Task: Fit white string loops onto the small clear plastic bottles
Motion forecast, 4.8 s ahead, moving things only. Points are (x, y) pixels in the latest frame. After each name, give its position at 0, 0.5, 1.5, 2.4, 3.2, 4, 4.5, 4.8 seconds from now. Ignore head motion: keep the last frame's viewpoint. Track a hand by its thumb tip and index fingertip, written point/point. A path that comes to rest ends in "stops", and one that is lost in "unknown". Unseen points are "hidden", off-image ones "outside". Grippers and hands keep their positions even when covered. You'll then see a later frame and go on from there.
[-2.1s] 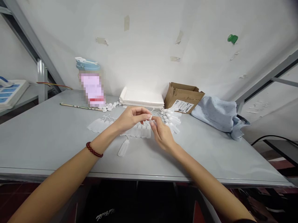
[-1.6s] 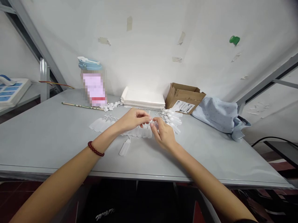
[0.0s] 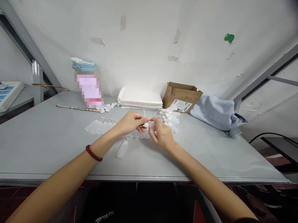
small clear plastic bottle: (152, 126) (154, 124) (157, 122) (161, 125) (156, 127) (158, 128) (159, 128) (159, 123)
small white cap: (146, 125) (149, 123) (154, 120) (155, 122) (152, 124) (153, 124) (156, 125) (156, 121)
left hand: (152, 120)/(146, 127) (150, 122)/(149, 122) (150, 123)/(153, 120) (152, 125)/(150, 126) (156, 124)/(150, 127) (155, 122)/(154, 123) (156, 125)/(159, 124) (156, 121)/(149, 131)
right hand: (150, 127)/(149, 120) (152, 124)/(151, 119) (155, 121)/(155, 119) (159, 120)/(160, 119) (154, 126)/(155, 124) (156, 125)/(157, 122) stops

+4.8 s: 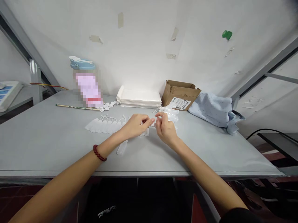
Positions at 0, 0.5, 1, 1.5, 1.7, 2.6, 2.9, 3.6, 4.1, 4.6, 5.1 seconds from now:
small clear plastic bottle: (158, 121) (157, 124) (158, 122) (157, 123) (154, 120) (166, 109) (173, 109) (175, 112) (176, 113) (172, 114) hidden
small white cap: (155, 119) (155, 121) (156, 122) (154, 120) (148, 117) (161, 108) (168, 107) (170, 111) (171, 112) (167, 112) hidden
left hand: (155, 119)/(148, 129) (157, 124)/(152, 129) (155, 123)/(151, 130) (154, 121)/(148, 127) (148, 112)/(141, 122) (138, 104)/(136, 107) (119, 100)/(119, 103) (109, 101)/(109, 103) (102, 100)/(104, 100) (107, 111)/(107, 108) (111, 101)/(110, 100)
right hand: (155, 120)/(156, 117) (157, 120)/(155, 119) (159, 120)/(156, 118) (156, 118)/(154, 118) (151, 122)/(151, 117) (166, 111)/(165, 108) (172, 109)/(172, 105) (173, 113)/(172, 111) (173, 115)/(172, 112) (166, 113)/(166, 112) (114, 160)/(125, 140)

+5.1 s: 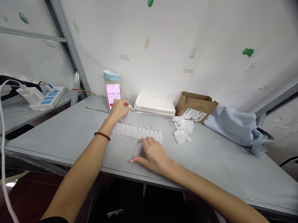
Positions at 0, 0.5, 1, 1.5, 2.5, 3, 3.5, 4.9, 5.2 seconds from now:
small clear plastic bottle: (137, 151) (145, 143) (168, 128) (164, 127) (165, 129) (164, 130) (165, 132) (166, 126) (167, 129)
small white cap: (131, 108) (135, 105) (157, 121) (159, 123) (163, 127) (163, 127) (163, 129) (161, 123) (162, 126)
left hand: (130, 107)/(129, 106) (136, 107)/(134, 105) (158, 124)/(156, 123) (161, 125)/(160, 126) (164, 127)/(162, 128) (165, 129)/(160, 131) (167, 132)/(163, 132) (163, 119)/(157, 128) (164, 121)/(154, 130)
right hand: (129, 162)/(140, 145) (140, 154)/(141, 138) (165, 137)/(163, 121) (166, 137)/(159, 123) (167, 134)/(160, 125) (167, 135)/(159, 126) (166, 135)/(161, 126) (164, 127)/(162, 123) (164, 125)/(161, 130)

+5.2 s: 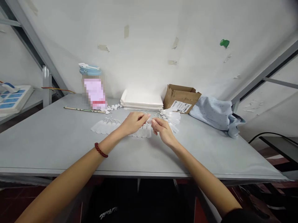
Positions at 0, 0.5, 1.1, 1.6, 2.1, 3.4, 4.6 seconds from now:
small clear plastic bottle: (153, 123) (156, 128) (162, 118) (173, 120) hidden hidden hidden
small clear plastic bottle: (149, 133) (149, 133) (149, 133) (149, 133) (148, 132) (156, 119) (155, 125)
small white cap: (149, 121) (150, 125) (158, 116) (169, 118) hidden hidden hidden
small white cap: hidden hidden hidden (107, 109) (108, 111) (152, 117) (152, 123)
left hand: (151, 115)/(142, 125) (153, 126)/(148, 129) (137, 110)/(136, 115) (105, 111)/(108, 109) (107, 114)/(107, 112) (153, 118)/(152, 118) (152, 125)/(152, 124)
right hand: (151, 119)/(149, 125) (153, 124)/(154, 131) (161, 120)/(159, 119) (173, 120)/(174, 119) (148, 135)/(149, 125) (157, 127)/(154, 116) (157, 131)/(150, 121)

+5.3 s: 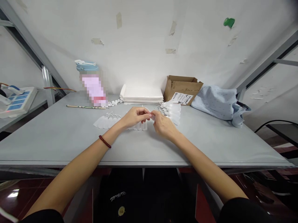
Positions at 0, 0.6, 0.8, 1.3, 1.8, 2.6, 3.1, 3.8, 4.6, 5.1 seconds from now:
small clear plastic bottle: (154, 118) (157, 117) (156, 115) (156, 113) (156, 115) (155, 117) (178, 109) (177, 108) hidden hidden
small white cap: (151, 117) (151, 117) (149, 113) (150, 112) (149, 112) (149, 115) (173, 108) (172, 107) hidden hidden
left hand: (153, 116)/(152, 118) (154, 118)/(154, 118) (150, 112)/(149, 113) (151, 110)/(148, 117) (151, 112)/(149, 116) (150, 114)/(148, 118) (129, 99)/(129, 103) (102, 105)/(105, 102) (108, 108)/(110, 106) (106, 111)/(109, 109)
right hand: (155, 122)/(149, 114) (154, 121)/(153, 115) (152, 117)/(152, 113) (155, 115)/(151, 114) (154, 115)/(152, 114) (151, 118)/(149, 115) (176, 110)/(174, 109) (174, 109)/(173, 108) (143, 133)/(144, 118) (141, 135)/(143, 119)

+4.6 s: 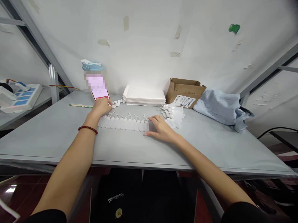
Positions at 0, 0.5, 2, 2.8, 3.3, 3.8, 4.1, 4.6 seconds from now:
small clear plastic bottle: (146, 126) (146, 127) (156, 118) (157, 122) (157, 121) (158, 120) stops
small white cap: hidden (112, 108) (153, 116) (154, 119) stops
left hand: (110, 108)/(112, 106) (109, 111)/(112, 108) (154, 117)/(153, 116) (155, 119)/(155, 120) (156, 121)/(155, 124) (157, 119)/(155, 120) (157, 120)/(152, 113) (156, 121)/(156, 125)
right hand: (145, 135)/(146, 119) (142, 136)/(145, 120) (156, 123)/(152, 115) (155, 125)/(153, 120) (155, 118)/(154, 121) (157, 115)/(157, 118) stops

